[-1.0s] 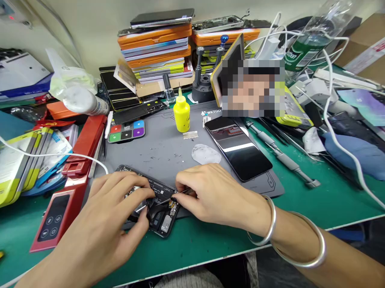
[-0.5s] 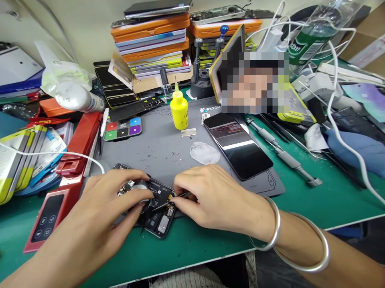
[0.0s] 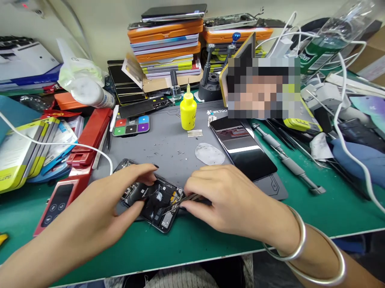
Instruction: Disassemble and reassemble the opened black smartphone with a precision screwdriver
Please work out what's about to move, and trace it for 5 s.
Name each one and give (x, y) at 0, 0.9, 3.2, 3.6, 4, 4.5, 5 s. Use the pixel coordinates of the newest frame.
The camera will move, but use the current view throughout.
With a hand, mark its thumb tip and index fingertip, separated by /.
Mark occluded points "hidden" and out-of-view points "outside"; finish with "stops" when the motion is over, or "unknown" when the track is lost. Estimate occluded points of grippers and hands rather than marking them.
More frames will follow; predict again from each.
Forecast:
opened black smartphone: (149, 196) (143, 193) (142, 192) (146, 191) (143, 189) (139, 189) (138, 190)
gray precision screwdriver: (300, 173) (300, 173) (380, 221) (114, 144) (95, 155) (100, 150) (97, 155)
metal tweezers: (183, 200) (204, 169) (276, 180) hidden hidden hidden hidden
left hand: (150, 191)/(157, 172) (172, 246)/(168, 211) (110, 207)/(100, 176) (114, 201)/(111, 173) (105, 201)/(108, 173) (105, 197)/(109, 173) (107, 199)/(106, 174)
right hand: (183, 200)/(196, 199) (205, 166)/(207, 170) unknown

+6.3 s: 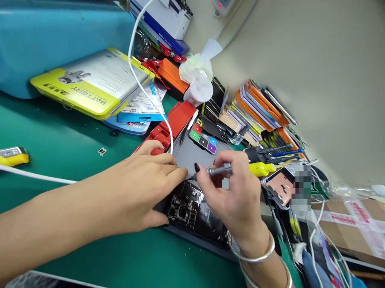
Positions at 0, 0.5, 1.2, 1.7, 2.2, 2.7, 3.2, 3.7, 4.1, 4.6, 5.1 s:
gray precision screwdriver: (212, 171) (213, 176) (212, 177) (221, 171) (236, 180) (229, 184) (230, 188) (230, 186) (231, 187) (232, 186) (248, 184)
left hand: (167, 208)/(181, 187) (166, 165)/(172, 167) (176, 151)/(180, 158) (177, 175)/(182, 179) (183, 177)/(178, 182) (186, 177)/(177, 184) (186, 175)/(174, 180) (184, 176)/(176, 182) (186, 173)/(179, 178) (189, 169)/(184, 172) (200, 188)/(199, 190)
right hand: (203, 165)/(215, 168) (209, 187)/(212, 173) (213, 186)/(211, 170) (209, 169)/(225, 167) (226, 179)/(236, 176) (213, 178)/(228, 182) (229, 192)/(226, 183) (229, 193)/(227, 180) (229, 195)/(228, 181) (231, 193)/(231, 181) (237, 180)/(251, 181)

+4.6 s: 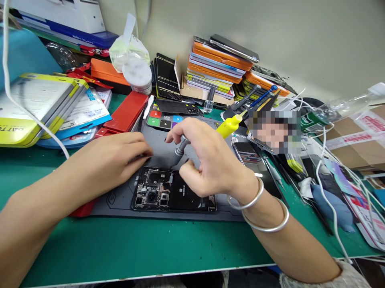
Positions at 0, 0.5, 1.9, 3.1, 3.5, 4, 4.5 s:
opened black smartphone: (174, 191) (174, 192) (180, 194) (177, 195) (179, 195) (183, 199) (181, 198)
gray precision screwdriver: (179, 150) (189, 141) (183, 159) (185, 151) (195, 148) (259, 217) (244, 233)
left hand: (145, 153)/(149, 157) (165, 166)/(169, 168) (168, 167)/(166, 173) (162, 156)/(164, 159) (168, 168)/(172, 171) (174, 174)/(172, 177) (174, 175)/(171, 176)
right hand: (183, 158)/(174, 146) (182, 143)/(186, 137) (187, 164)/(175, 160) (189, 161)/(178, 146) (183, 149)/(190, 142) (253, 214)/(274, 220) (237, 228)/(243, 232)

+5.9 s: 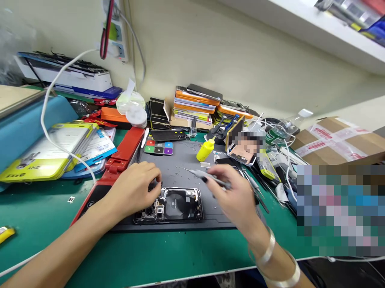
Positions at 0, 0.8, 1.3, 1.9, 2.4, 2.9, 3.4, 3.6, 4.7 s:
gray precision screwdriver: (211, 178) (184, 149) (167, 146) (161, 140) (159, 139) (167, 135) (173, 170) (173, 171) (169, 174)
left hand: (157, 180)/(156, 184) (156, 172)/(156, 173) (157, 174)/(151, 183) (157, 173)/(153, 181) (156, 174)/(153, 181) (143, 166)/(146, 170) stops
right hand: (206, 176)/(205, 176) (179, 147)/(179, 148) (165, 146)/(164, 145) (162, 140)/(161, 138) (159, 139)/(161, 140) (170, 128)/(174, 131) (166, 174)/(174, 166) (167, 174)/(173, 167) (168, 177)/(164, 169)

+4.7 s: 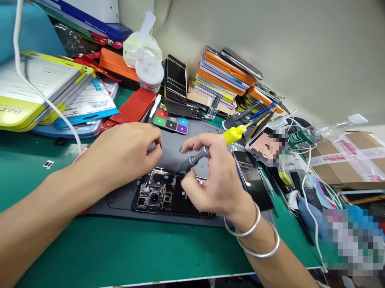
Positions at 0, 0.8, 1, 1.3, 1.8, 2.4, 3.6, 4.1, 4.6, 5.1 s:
gray precision screwdriver: (194, 160) (201, 157) (195, 154) (185, 155) (170, 153) (172, 151) (172, 152) (162, 162) (157, 166) (154, 168)
left hand: (157, 143)/(154, 148) (155, 144)/(153, 150) (155, 150)/(159, 153) (152, 153)/(156, 157) (150, 150)/(155, 154) (148, 134)/(154, 136) (146, 136)/(150, 140) (136, 141)/(140, 147) stops
right hand: (189, 163)/(191, 153) (188, 154)/(203, 151) (182, 154)/(200, 148) (173, 155)/(189, 150) (170, 160)/(162, 152) (177, 161)/(169, 143) (165, 152)/(171, 145) (154, 163)/(158, 160) (143, 164)/(155, 162) (163, 181)/(145, 166)

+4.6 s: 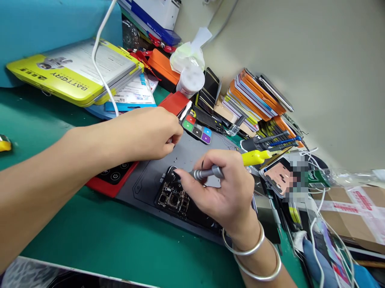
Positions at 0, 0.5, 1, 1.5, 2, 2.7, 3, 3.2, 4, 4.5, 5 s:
gray precision screwdriver: (199, 174) (196, 175) (197, 174) (217, 166) (216, 151) (204, 170) (194, 175) (194, 175) (185, 178) (186, 176) (218, 166)
left hand: (167, 141)/(167, 147) (169, 140)/(168, 145) (167, 139)/(168, 144) (167, 141)/(170, 147) (175, 154)/(178, 157) (178, 154)/(176, 161) (181, 153)/(175, 159) (181, 150)/(176, 157) (174, 143)/(177, 148) (178, 139)/(178, 146) (175, 141)/(177, 148)
right hand: (181, 167)/(201, 170) (196, 188)/(197, 172) (199, 188)/(200, 171) (200, 164)/(219, 160) (206, 149)/(228, 145) (196, 166)/(214, 163) (183, 177)/(197, 174) (182, 174)/(196, 172) (186, 192)/(184, 176) (178, 179)/(188, 172) (204, 165)/(224, 158)

